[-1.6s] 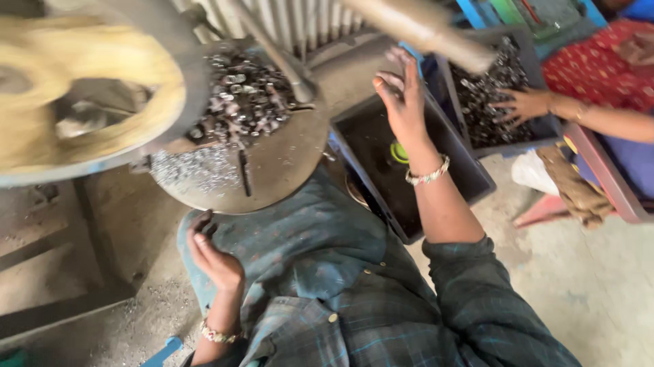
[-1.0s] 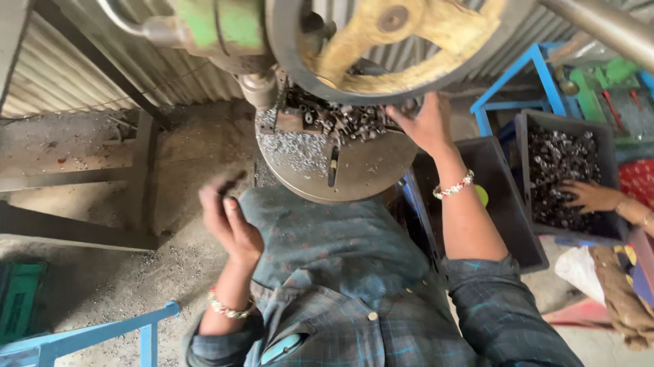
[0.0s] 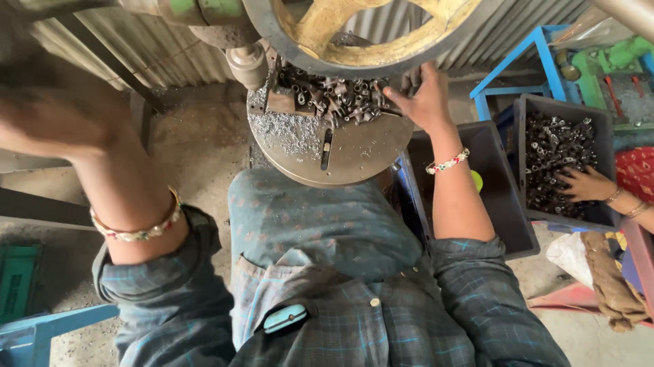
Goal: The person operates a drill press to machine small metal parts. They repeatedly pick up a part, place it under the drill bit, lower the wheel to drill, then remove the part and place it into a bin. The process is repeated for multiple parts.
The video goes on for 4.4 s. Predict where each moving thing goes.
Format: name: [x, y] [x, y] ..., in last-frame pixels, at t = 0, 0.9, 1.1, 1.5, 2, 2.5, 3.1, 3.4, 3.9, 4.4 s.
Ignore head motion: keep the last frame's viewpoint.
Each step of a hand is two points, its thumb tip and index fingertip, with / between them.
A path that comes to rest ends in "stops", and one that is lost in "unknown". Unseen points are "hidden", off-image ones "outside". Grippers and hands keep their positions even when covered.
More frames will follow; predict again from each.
small dark metal part with ring end: hidden hidden [317, 116] [230, 120] [236, 98] [238, 99] [237, 98] [238, 97] stops
straight steel feed lever: [415, 36] [409, 39] [411, 37] [422, 34] [427, 47] [425, 56] [427, 66] [427, 76] hidden hidden
bent metal lever handle: [56, 8] [43, 15] stops
left hand: [22, 98]/outside [317, 106]/[312, 98] [322, 123]/[315, 122] [236, 131]/[230, 123] [236, 101]/[229, 97] [231, 101]/[231, 96] [231, 98]/[232, 92] [237, 100]/[238, 94] [244, 96]/[246, 93] [244, 98]/[246, 94]
right hand: [383, 89]/[409, 72] [382, 83]/[406, 62] [382, 83]/[405, 64] [386, 83]/[405, 71] [392, 89]/[404, 75] [394, 90]/[409, 75] [392, 93]/[421, 59] [395, 91]/[430, 53] [398, 95]/[429, 74] [403, 66]/[427, 49]

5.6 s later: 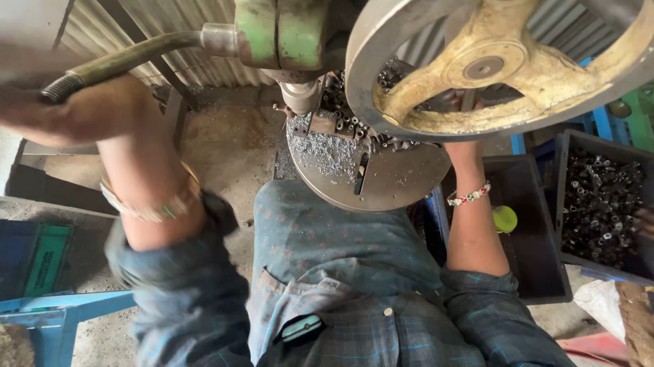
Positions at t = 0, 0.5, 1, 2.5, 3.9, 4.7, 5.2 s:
small dark metal part with ring end: [283, 109] [283, 109] [283, 109] [276, 121] [287, 117] [273, 129] [265, 136]
straight steel feed lever: [468, 100] [469, 86] [468, 76] [482, 76] [471, 116] [459, 122] [420, 53]
bent metal lever handle: [128, 57] [156, 40] [180, 25] stops
right hand: [445, 102]/[455, 92] [445, 105]/[446, 100] [451, 114]/[451, 104] [464, 111]/[459, 110] [458, 106]/[466, 104] [445, 6]/[459, 2] [403, 115]/[435, 90]

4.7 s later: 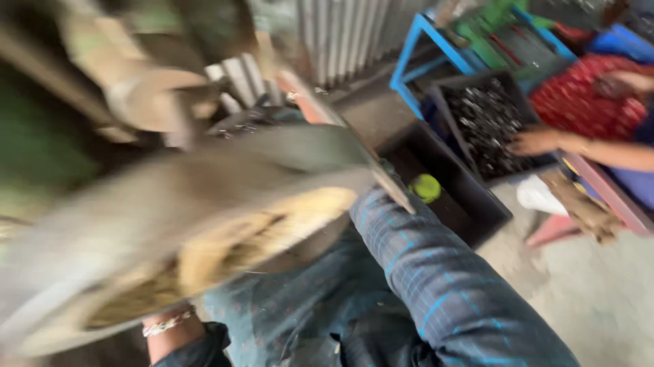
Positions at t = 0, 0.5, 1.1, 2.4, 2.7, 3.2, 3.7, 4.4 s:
small dark metal part with ring end: [175, 238] [172, 249] [229, 253] stops
straight steel feed lever: [342, 133] [269, 101] [260, 103] [328, 97] [333, 103] [341, 120] [341, 140] [346, 122]
left hand: [172, 216]/[172, 221] [165, 253]/[159, 261] [252, 207]/[237, 190] [151, 223]/[155, 232] [157, 214]/[160, 228] [161, 213]/[157, 228] [167, 209]/[170, 215] [163, 210]/[169, 208]
right hand: [269, 47]/[279, 38] [289, 159]/[303, 122] [284, 148]/[298, 124] [324, 136]/[325, 125] [322, 139]/[328, 120] [319, 133]/[343, 99] [317, 137]/[328, 118] [292, 97]/[315, 64]

